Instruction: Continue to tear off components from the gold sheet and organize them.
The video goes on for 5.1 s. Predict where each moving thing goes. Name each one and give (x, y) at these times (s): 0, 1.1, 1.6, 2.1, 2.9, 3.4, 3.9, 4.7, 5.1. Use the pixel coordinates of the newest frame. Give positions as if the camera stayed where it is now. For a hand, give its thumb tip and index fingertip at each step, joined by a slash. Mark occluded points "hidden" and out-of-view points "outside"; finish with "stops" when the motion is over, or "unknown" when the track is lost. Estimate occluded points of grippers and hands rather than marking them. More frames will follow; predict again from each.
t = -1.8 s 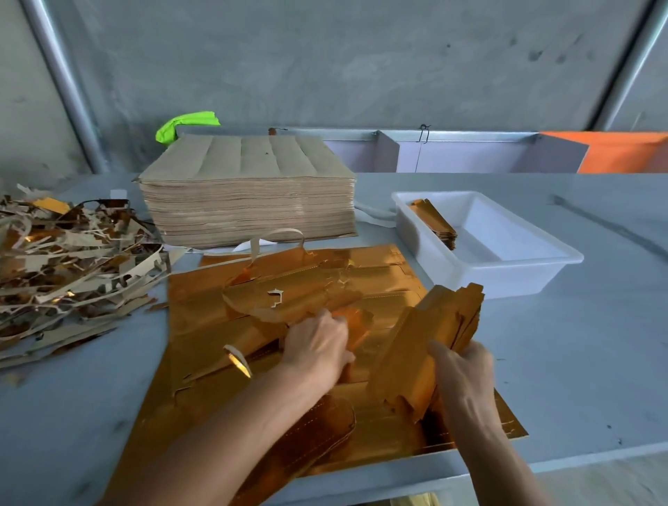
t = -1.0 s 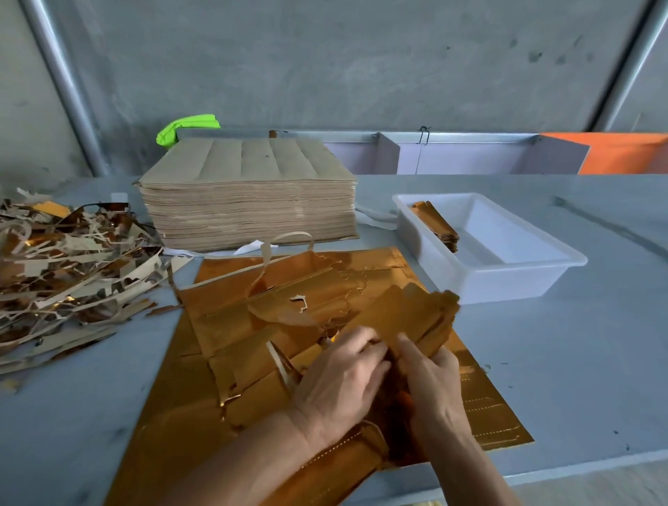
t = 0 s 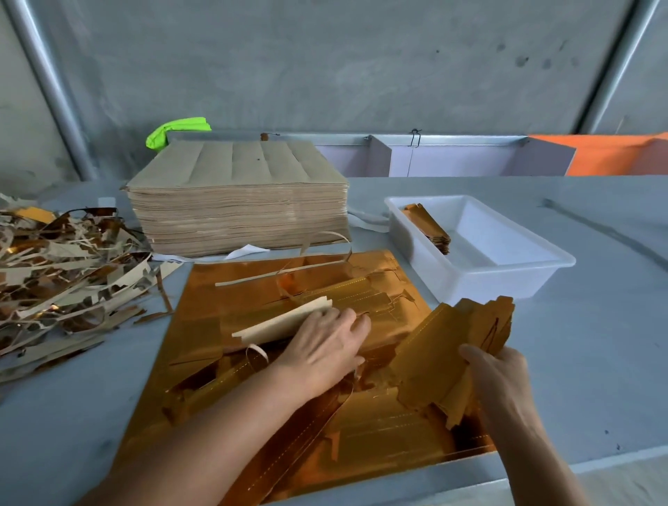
stack of gold die-cut components: (451, 353) (436, 346) (410, 333) (430, 344) (406, 299) (432, 327) (427, 331) (402, 300) (412, 290)
torn gold sheet with cut-out frame: (297, 329) (299, 326) (298, 323) (306, 324) (313, 335) (309, 321) (307, 330) (329, 325) (310, 329)
left hand: (363, 346)/(365, 308) (314, 321)/(319, 308) (294, 332)/(328, 293) (350, 333)/(346, 323) (384, 331)/(389, 327) (294, 318)/(303, 315) (355, 335)/(377, 289) (331, 299)/(336, 262) (344, 315)/(383, 267)
right hand: (461, 341)/(464, 348) (448, 335)/(446, 341) (420, 326)/(420, 326) (438, 338)/(439, 340) (386, 289)/(383, 320) (444, 312)/(442, 321) (435, 314)/(437, 318) (409, 307)/(398, 309) (410, 289)/(391, 293)

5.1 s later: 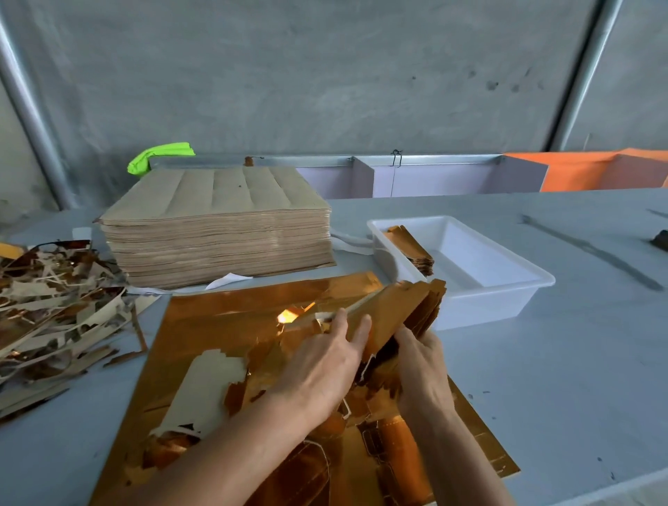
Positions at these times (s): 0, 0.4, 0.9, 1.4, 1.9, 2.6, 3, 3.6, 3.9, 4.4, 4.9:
stack of gold die-cut components: (397, 318) (396, 320) (401, 339) (414, 362) (378, 395) (379, 404) (366, 388) (326, 392) (319, 400) (395, 382) (379, 393)
torn gold sheet with cut-out frame: (292, 365) (286, 366) (279, 339) (272, 335) (253, 362) (253, 362) (266, 337) (253, 351) (258, 347) (252, 350) (262, 352)
left hand: (328, 348)/(366, 295) (349, 353)/(378, 302) (270, 315)/(276, 294) (293, 301)/(276, 257) (325, 429)/(276, 417) (307, 397)/(272, 367) (267, 327)/(267, 341) (309, 335)/(320, 339) (268, 338)/(285, 346) (180, 334)/(190, 351) (331, 416)/(291, 381)
right hand: (394, 318)/(376, 323) (390, 316)/(377, 332) (407, 319)/(399, 326) (414, 341)/(416, 336) (382, 367)/(383, 374) (379, 388)/(373, 390) (367, 370)/(383, 332) (314, 372)/(320, 337) (341, 371)/(332, 354) (410, 369)/(425, 323) (389, 372)/(390, 361)

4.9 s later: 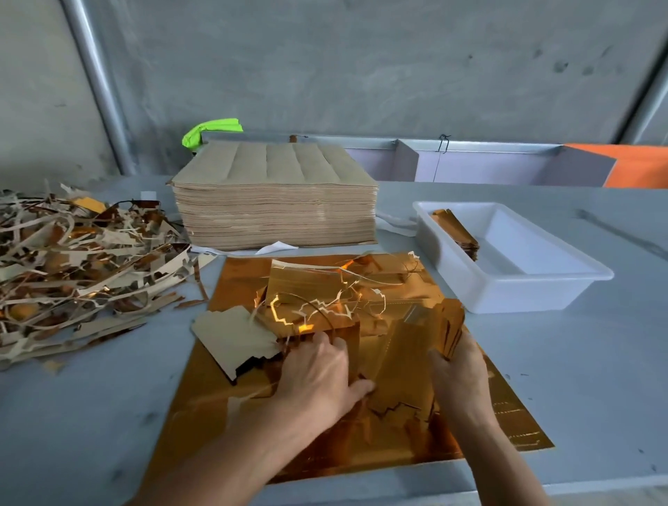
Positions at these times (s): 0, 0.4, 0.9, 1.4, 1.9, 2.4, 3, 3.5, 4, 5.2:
stack of gold die-cut components: (417, 360) (395, 357) (409, 343) (444, 345) (413, 357) (378, 347) (405, 324) (417, 340) (462, 329) (430, 322)
torn gold sheet with cut-out frame: (311, 311) (312, 314) (319, 312) (296, 304) (317, 298) (329, 286) (333, 328) (335, 314) (287, 269) (298, 314)
left hand: (371, 374)/(335, 340) (354, 365)/(357, 353) (393, 385)/(360, 343) (251, 288)/(254, 289) (309, 330)/(303, 303) (331, 297)/(326, 309) (400, 378)/(388, 338) (307, 338)/(327, 308) (228, 240)/(223, 214) (404, 345)/(403, 310)
right hand: (430, 342)/(431, 333) (396, 347)/(393, 338) (424, 335)/(410, 330) (462, 327)/(451, 322) (433, 336)/(425, 335) (401, 333)/(402, 274) (394, 321)/(396, 346) (439, 322)/(429, 337) (479, 328)/(468, 330) (449, 306)/(436, 304)

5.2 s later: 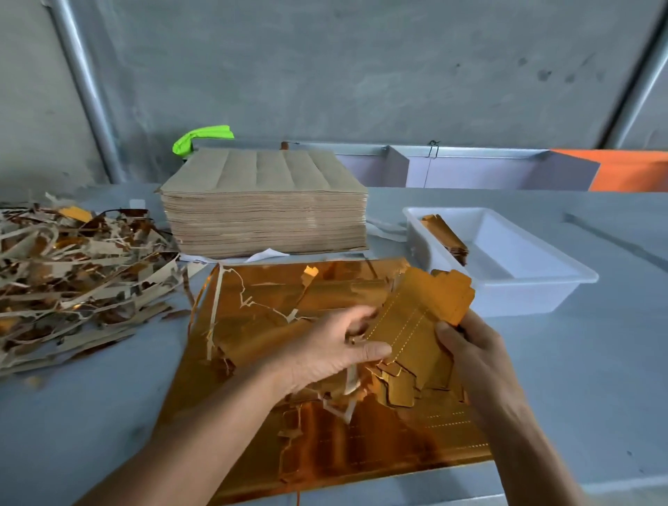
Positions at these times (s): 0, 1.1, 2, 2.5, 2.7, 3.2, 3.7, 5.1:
stack of gold die-cut components: (420, 329) (422, 346) (402, 345) (407, 351) (406, 363) (419, 358) (386, 365) (376, 368)
torn gold sheet with cut-out frame: (287, 323) (281, 318) (280, 320) (293, 324) (287, 318) (271, 323) (284, 325) (275, 324)
left hand: (394, 352)/(392, 317) (331, 305)/(331, 299) (370, 324)/(355, 337) (307, 296)/(307, 293) (271, 274)/(275, 274) (225, 234)/(186, 225) (306, 337)/(299, 314) (273, 353)/(273, 342)
right hand: (438, 312)/(425, 310) (434, 335)/(456, 271) (414, 321)/(404, 332) (421, 329)/(409, 331) (418, 338)/(408, 349) (434, 341)/(426, 336) (399, 339)/(394, 338) (386, 347)/(381, 343)

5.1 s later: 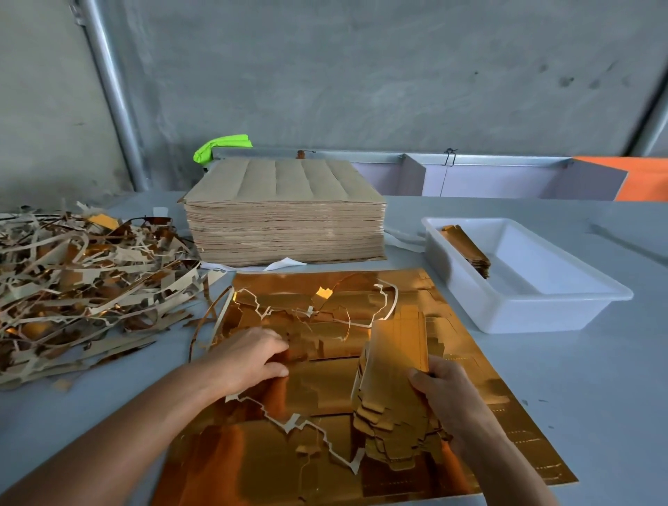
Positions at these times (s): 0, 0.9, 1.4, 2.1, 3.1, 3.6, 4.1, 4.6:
stack of gold die-cut components: (397, 384) (387, 346) (418, 355) (443, 349) (433, 352) (413, 355) hidden hidden
torn gold sheet with cut-out frame: (292, 334) (284, 341) (291, 344) (294, 346) (290, 376) (253, 335) hidden hidden
left hand: (291, 364)/(291, 353) (382, 307)/(380, 309) (395, 398)/(391, 317) (304, 342)/(286, 288) (271, 424)/(285, 378) (241, 354)/(240, 344) unknown
right hand: (407, 362)/(402, 359) (395, 331)/(387, 349) (432, 333)/(422, 354) (460, 330)/(445, 345) (451, 332)/(438, 346) (429, 333)/(416, 345) unknown

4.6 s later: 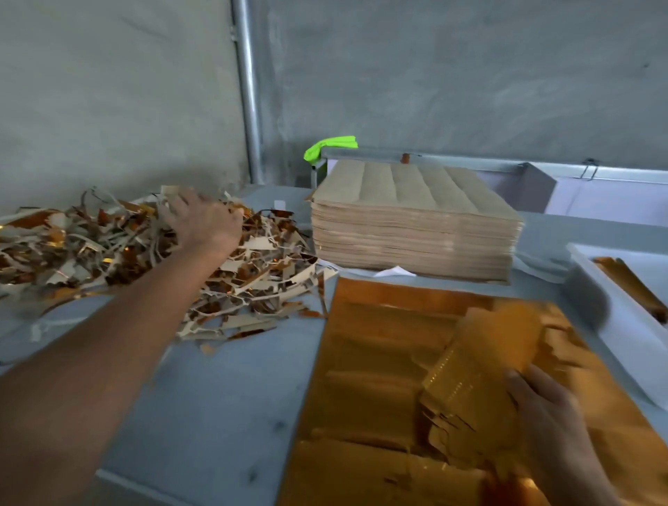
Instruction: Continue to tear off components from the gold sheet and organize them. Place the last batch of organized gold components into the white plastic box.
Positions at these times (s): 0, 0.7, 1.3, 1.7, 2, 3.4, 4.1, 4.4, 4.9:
stack of gold die-cut components: hidden (463, 332) (457, 331) (477, 340) (463, 352) (452, 333) (494, 310) (555, 301) (652, 258)

